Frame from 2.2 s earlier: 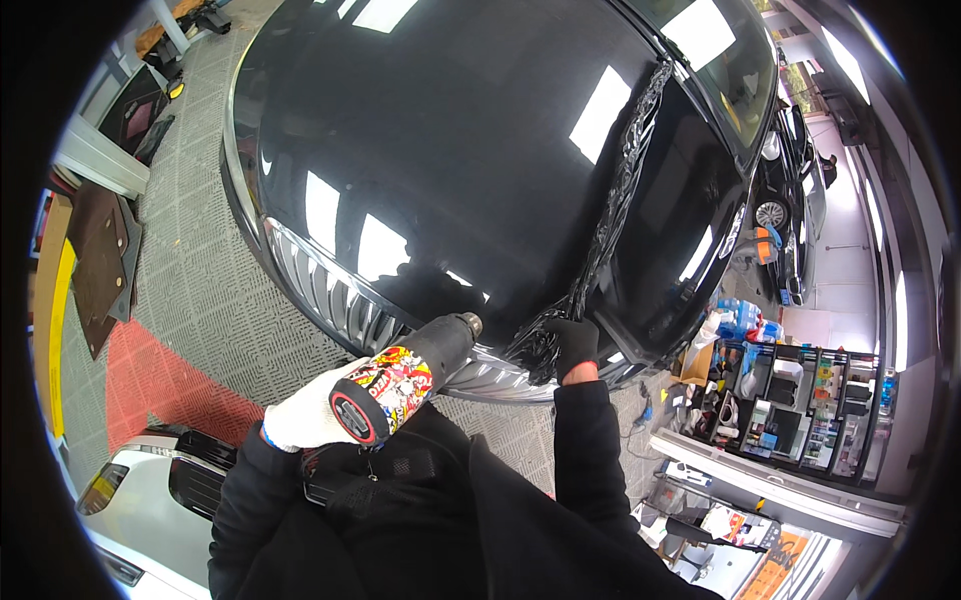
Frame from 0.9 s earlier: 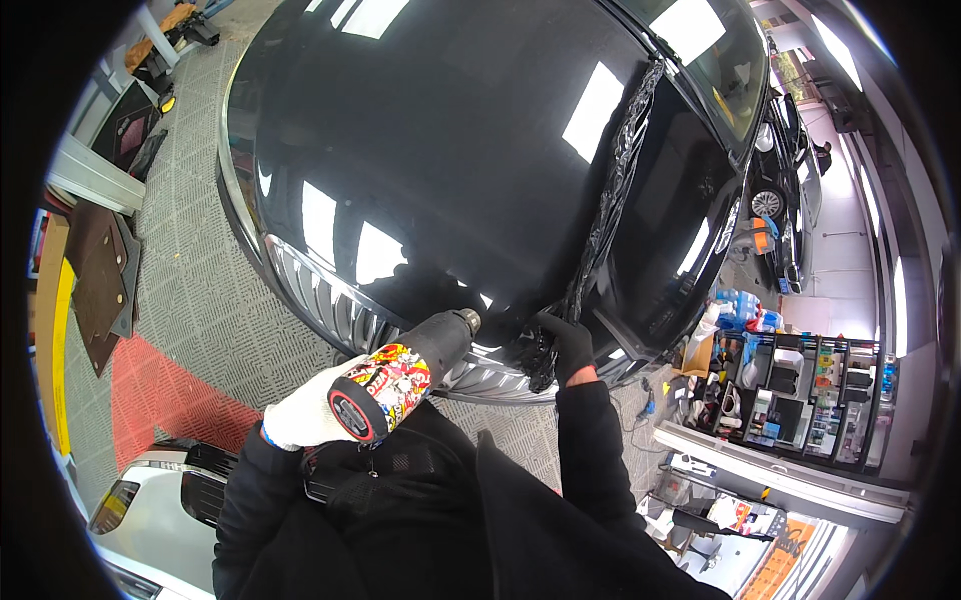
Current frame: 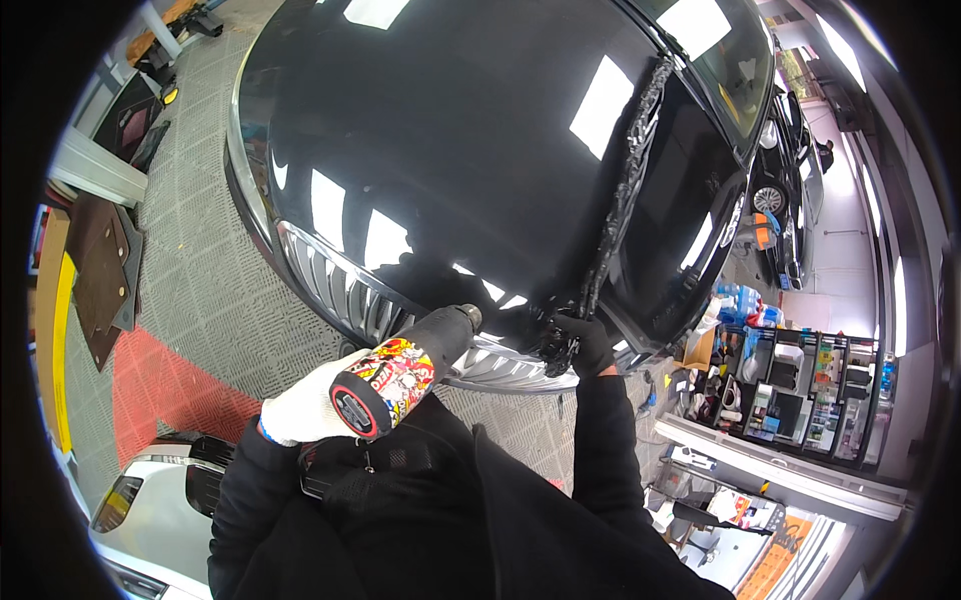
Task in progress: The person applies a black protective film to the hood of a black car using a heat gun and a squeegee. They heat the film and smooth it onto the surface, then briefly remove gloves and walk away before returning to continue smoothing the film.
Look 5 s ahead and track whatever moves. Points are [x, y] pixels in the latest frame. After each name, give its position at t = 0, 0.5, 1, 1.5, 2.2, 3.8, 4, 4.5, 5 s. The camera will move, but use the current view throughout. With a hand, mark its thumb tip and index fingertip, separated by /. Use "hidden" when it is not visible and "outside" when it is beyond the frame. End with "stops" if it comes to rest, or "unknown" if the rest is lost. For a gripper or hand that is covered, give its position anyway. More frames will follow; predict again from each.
sticker-covered heat gun: [399, 371] [396, 374] [390, 380] [389, 377] [384, 392] [388, 401] [394, 402] [407, 407] [406, 403]
left hand: [369, 432]/[380, 355] [367, 441]/[381, 357] [358, 448]/[369, 364] [364, 445]/[378, 363] [351, 451]/[367, 372] [359, 463]/[378, 388] [366, 464]/[382, 386] [379, 468]/[392, 389] [382, 468]/[394, 388]
right hand: [560, 317]/[554, 314] [543, 332]/[544, 321] [547, 335]/[546, 329] [530, 346]/[530, 333] [538, 337]/[536, 334] [522, 361]/[544, 341] [515, 357]/[522, 344] [538, 350]/[531, 355] [500, 356]/[499, 338]

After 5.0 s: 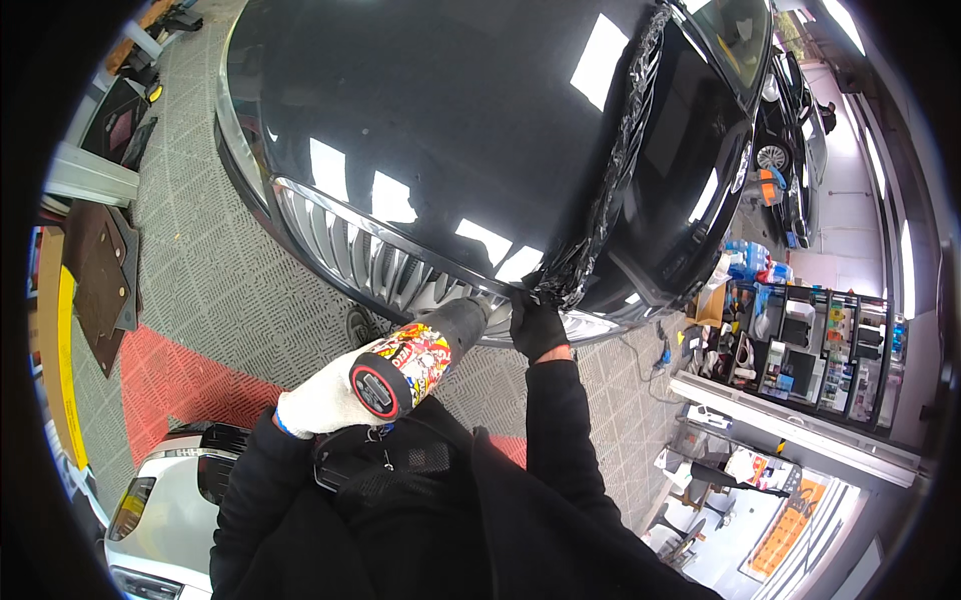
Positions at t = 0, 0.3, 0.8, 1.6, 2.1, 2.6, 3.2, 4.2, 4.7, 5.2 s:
sticker-covered heat gun: [417, 355] [412, 358] [410, 362] [414, 366] [414, 376] [413, 378] [413, 376] [389, 343] [404, 280] [425, 222]
left hand: [396, 429]/[404, 342] [390, 429]/[396, 344] [389, 439]/[393, 350] [397, 437]/[398, 353] [394, 448]/[395, 364] [395, 448]/[393, 365] [398, 449]/[397, 367] [364, 416]/[376, 357] [372, 356]/[389, 303] [375, 293]/[394, 254]
right hand: [514, 309]/[511, 289] [555, 294]/[549, 293] [532, 296]/[543, 283] [542, 288]/[548, 285] [545, 284]/[544, 290] [545, 283]/[539, 284] [532, 276]/[541, 272] [525, 288]/[531, 283] [501, 312]/[512, 289] [567, 249]/[616, 240]

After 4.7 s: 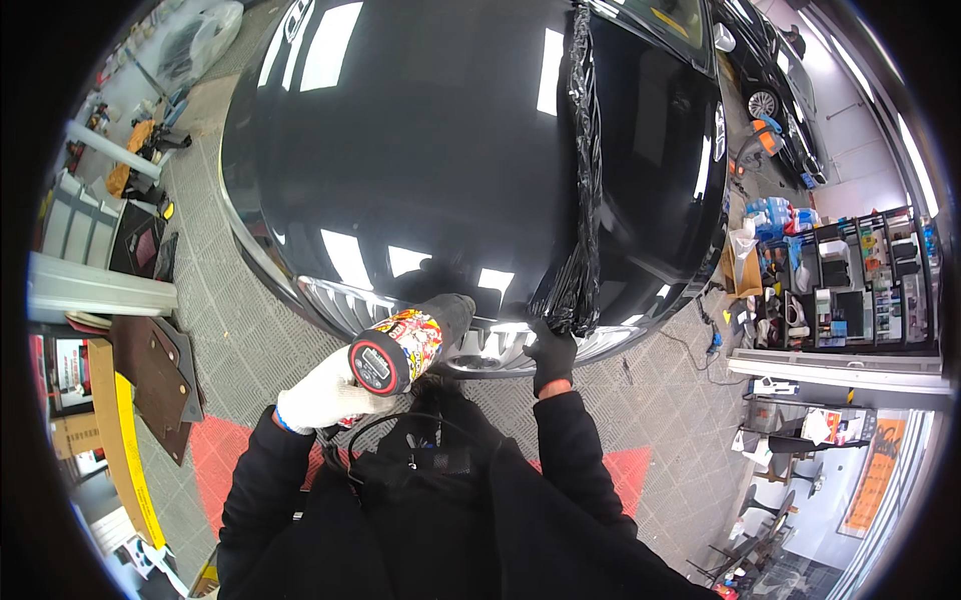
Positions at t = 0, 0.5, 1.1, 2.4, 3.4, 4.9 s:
sticker-covered heat gun: [410, 340] [414, 291] [444, 243] [425, 215] stops
crumpled black protective film: [590, 183] [580, 173] [597, 180] [601, 178] [605, 176] [610, 172]
left hand: [396, 405]/[403, 361] [386, 356]/[395, 323] [404, 291]/[422, 277] [379, 265]/[411, 244] [385, 269]/[412, 257] [382, 266]/[407, 249]
right hand: [525, 342]/[530, 320] [559, 273]/[607, 249] [583, 264]/[590, 268] [586, 257]/[588, 266] [589, 250]/[587, 275] [584, 261]/[593, 262]

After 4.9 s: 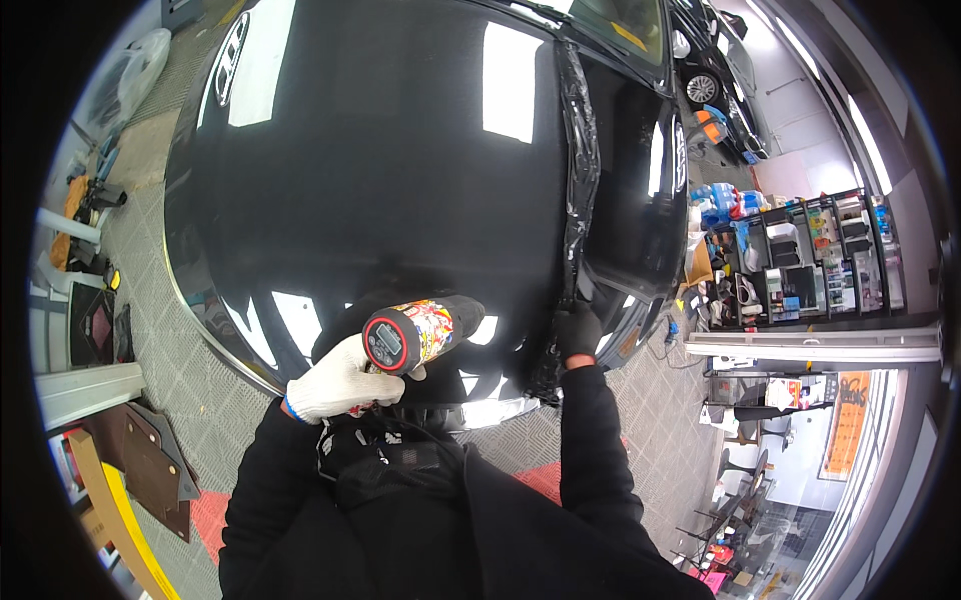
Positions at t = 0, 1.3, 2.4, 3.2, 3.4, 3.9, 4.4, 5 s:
sticker-covered heat gun: [423, 330] [419, 345] [418, 343] [411, 307] [416, 307] [419, 300] stops
left hand: [396, 392]/[414, 367] [393, 408]/[410, 380] [395, 404]/[411, 382] [388, 375]/[407, 345] [390, 372]/[409, 336] stops
right hand: [560, 311]/[567, 309] [554, 296]/[556, 312] [557, 297]/[549, 312] [571, 266]/[578, 274] [569, 259]/[574, 273] [573, 254]/[561, 270] stops

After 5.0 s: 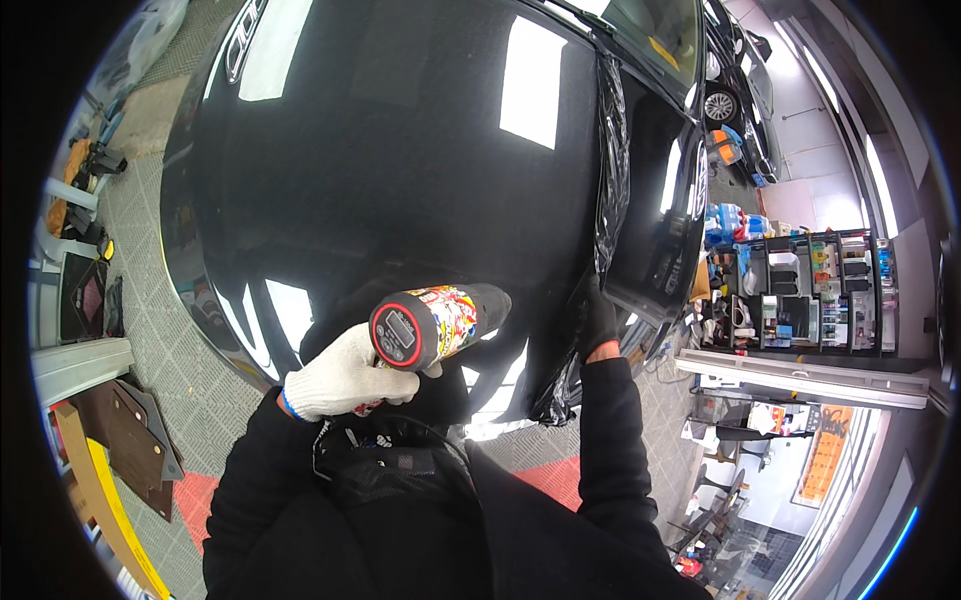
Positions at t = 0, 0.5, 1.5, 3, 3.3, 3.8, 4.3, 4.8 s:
sticker-covered heat gun: [440, 319] [440, 318] [438, 284] [430, 262] [433, 275] [432, 285] stops
crumpled black protective film: [610, 229] [609, 229] [592, 221] [596, 239] [598, 228] [604, 224] [607, 223] [608, 217]
left hand: [407, 391]/[426, 364] [411, 386]/[429, 362] [420, 351]/[438, 316] [429, 322]/[438, 316] [429, 335]/[438, 325] [432, 345]/[436, 335] stops
right hand: [594, 274]/[579, 293] [593, 276]/[578, 287] [579, 244]/[602, 237] [570, 263]/[570, 267] [579, 249]/[568, 264] [584, 250]/[575, 265] stops

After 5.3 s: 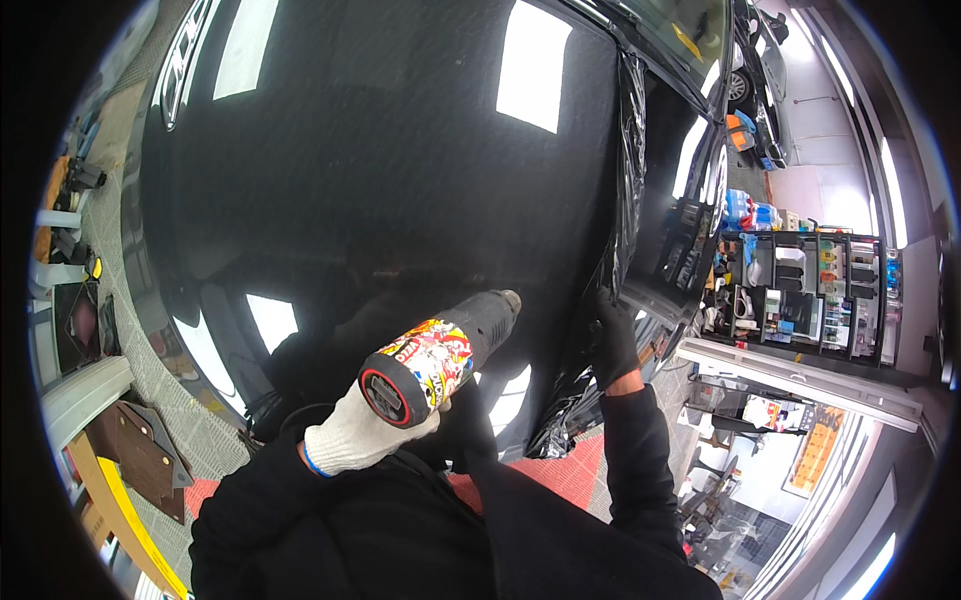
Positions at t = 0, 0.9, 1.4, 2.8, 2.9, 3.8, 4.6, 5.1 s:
sticker-covered heat gun: [434, 357] [430, 349] [426, 321] [444, 308] [444, 310] [440, 308] [429, 291] [404, 273]
crumpled black protective film: [623, 247] [626, 247] [613, 239] [623, 233] [624, 234] [631, 229] [628, 232] [616, 213]
left hand: [439, 418]/[441, 403] [428, 417]/[436, 403] [441, 393]/[449, 381] [437, 381]/[443, 359] [438, 383]/[443, 361] [427, 382]/[432, 355] [426, 366]/[437, 344] [401, 359]/[422, 335]
right hand: [601, 287]/[586, 298] [615, 266]/[637, 269] [608, 223]/[613, 237] [603, 232]/[599, 250] [603, 231]/[600, 250] [610, 236]/[601, 245] [615, 231]/[604, 240] [620, 188]/[636, 190]

